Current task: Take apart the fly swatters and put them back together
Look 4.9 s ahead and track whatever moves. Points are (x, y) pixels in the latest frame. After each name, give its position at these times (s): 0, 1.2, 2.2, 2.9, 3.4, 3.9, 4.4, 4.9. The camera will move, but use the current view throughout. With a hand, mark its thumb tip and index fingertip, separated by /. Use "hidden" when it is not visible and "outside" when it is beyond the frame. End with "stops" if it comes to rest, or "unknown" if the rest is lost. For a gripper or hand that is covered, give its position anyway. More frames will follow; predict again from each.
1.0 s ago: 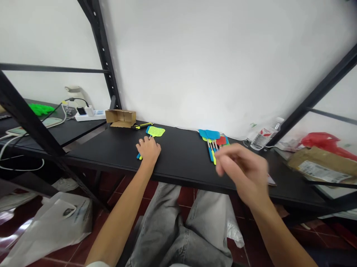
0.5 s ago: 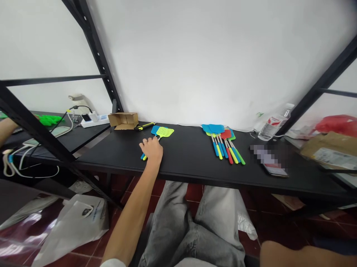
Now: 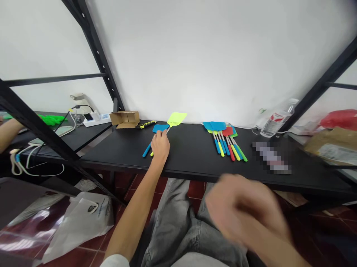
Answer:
neon yellow telescopic fly swatter: (177, 119) (204, 127) (223, 125) (227, 122) (231, 121) (236, 124) (235, 120) (245, 122)
left hand: (165, 137)/(166, 131) (191, 137)/(189, 136) (186, 138)/(186, 137) (189, 137)/(190, 136) (189, 138)/(189, 137) (187, 138)/(187, 137) stops

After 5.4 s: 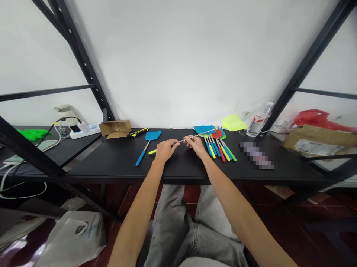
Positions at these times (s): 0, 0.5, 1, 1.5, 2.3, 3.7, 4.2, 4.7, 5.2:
neon yellow telescopic fly swatter: (234, 123) (236, 120) (248, 121) (240, 129) (239, 127) (253, 117) (244, 113) (240, 119) (236, 118)
left hand: (179, 143)/(179, 142) (181, 144)/(181, 142) (179, 144)/(178, 143) (164, 140)/(167, 139) (165, 142)/(167, 140) (177, 143)/(177, 143) stops
right hand: (187, 137)/(186, 138) (190, 134)/(188, 138) (202, 130)/(198, 135) (205, 130)/(200, 134) (201, 131)/(197, 134) (201, 131)/(197, 135) (189, 135)/(185, 138) (198, 131)/(194, 137) (192, 134)/(187, 138)

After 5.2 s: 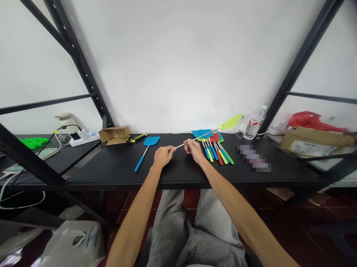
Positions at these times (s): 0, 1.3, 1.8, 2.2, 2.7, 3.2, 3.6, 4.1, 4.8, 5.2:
neon yellow telescopic fly swatter: (231, 122) (213, 128) (214, 134) (199, 134) (198, 129) (195, 135) stops
blue telescopic fly swatter: (151, 141) (151, 141) (151, 141) (151, 141) (151, 141) (151, 141) (151, 141) (153, 140) (184, 133) (194, 138)
left hand: (175, 148)/(176, 151) (175, 147)/(175, 151) (177, 149)/(176, 151) (177, 149)/(178, 151) (181, 147)/(181, 147) (189, 148)/(188, 149) (202, 147)/(201, 146) (161, 148)/(157, 145) (172, 148)/(172, 144) (182, 148)/(181, 145)
right hand: (189, 139)/(184, 143) (186, 140)/(182, 141) (205, 133)/(199, 137) (187, 139)/(184, 143) (182, 143)/(178, 143) (191, 166)/(188, 164) (193, 166)/(190, 165) (193, 165)/(190, 165) (187, 160)/(184, 158) (182, 142)/(183, 145)

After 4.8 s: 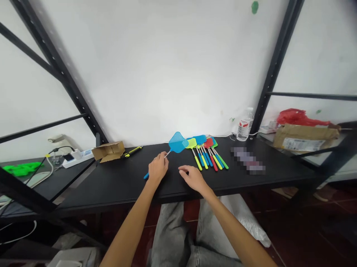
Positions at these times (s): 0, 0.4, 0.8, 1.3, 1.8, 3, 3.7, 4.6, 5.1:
blue telescopic fly swatter: (178, 142) (187, 146) (186, 148) (189, 150) (190, 149) (194, 144) (199, 146) (199, 144) (194, 149)
left hand: (166, 159)/(166, 155) (175, 158)/(175, 155) (172, 158)/(173, 158) (174, 160)/(176, 159) (175, 158)/(177, 158) (173, 160)/(173, 161) (169, 160)/(169, 159) (158, 165)/(159, 161) (173, 159)/(173, 159)
right hand: (181, 170)/(179, 169) (175, 152)/(176, 155) (174, 156)/(175, 157) (175, 156)/(176, 156) (176, 155)/(177, 156) (182, 150)/(180, 153) (184, 149)/(185, 152) (183, 149)/(182, 151) (178, 153)/(176, 155)

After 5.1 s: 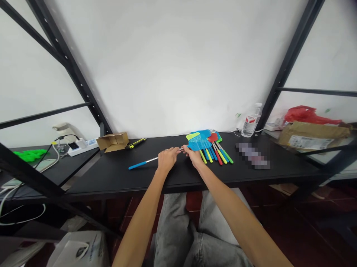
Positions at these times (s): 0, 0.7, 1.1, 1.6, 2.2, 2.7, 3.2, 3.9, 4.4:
blue telescopic fly swatter: (199, 142) (200, 140) (198, 141) (210, 139) (220, 137) (222, 136) (225, 136) (234, 134) (219, 141)
left hand: (178, 151)/(178, 151) (171, 152)/(171, 152) (176, 152)/(175, 151) (168, 153)/(169, 152) (176, 153)/(176, 154) (168, 152)/(168, 154) (157, 153)/(158, 153) (157, 153)/(157, 152) (140, 157)/(144, 154)
right hand: (184, 145)/(182, 147) (186, 144)/(185, 145) (183, 145)/(183, 146) (190, 142)/(189, 145) (184, 148)/(182, 150) (188, 144)/(187, 146) (190, 142)/(188, 145) (191, 142)/(189, 145) (202, 138)/(195, 143)

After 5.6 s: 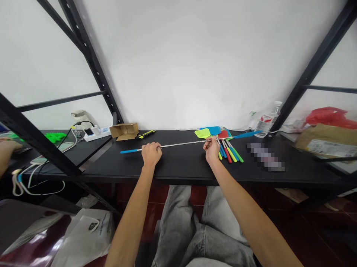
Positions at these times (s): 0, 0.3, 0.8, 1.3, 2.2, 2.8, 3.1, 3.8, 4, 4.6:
blue telescopic fly swatter: (247, 134) (249, 135) (236, 130) (231, 129) (226, 135) (222, 134) (221, 134) (223, 134) (219, 132) (206, 120)
left hand: (157, 148)/(161, 148) (166, 149)/(168, 147) (174, 149)/(175, 148) (187, 146)/(187, 145) (170, 151)/(170, 151) (185, 148)/(184, 150) (187, 148)/(185, 151) (177, 153)/(175, 154) (184, 152)/(182, 154) (191, 144)/(193, 144)
right hand: (217, 134)/(208, 140) (217, 134)/(211, 141) (203, 135)/(197, 141) (197, 137)/(189, 139) (217, 133)/(208, 139) (211, 134)/(202, 139) (212, 133)/(204, 139) (213, 133)/(206, 140) (210, 134)/(203, 141) (193, 141)/(190, 142)

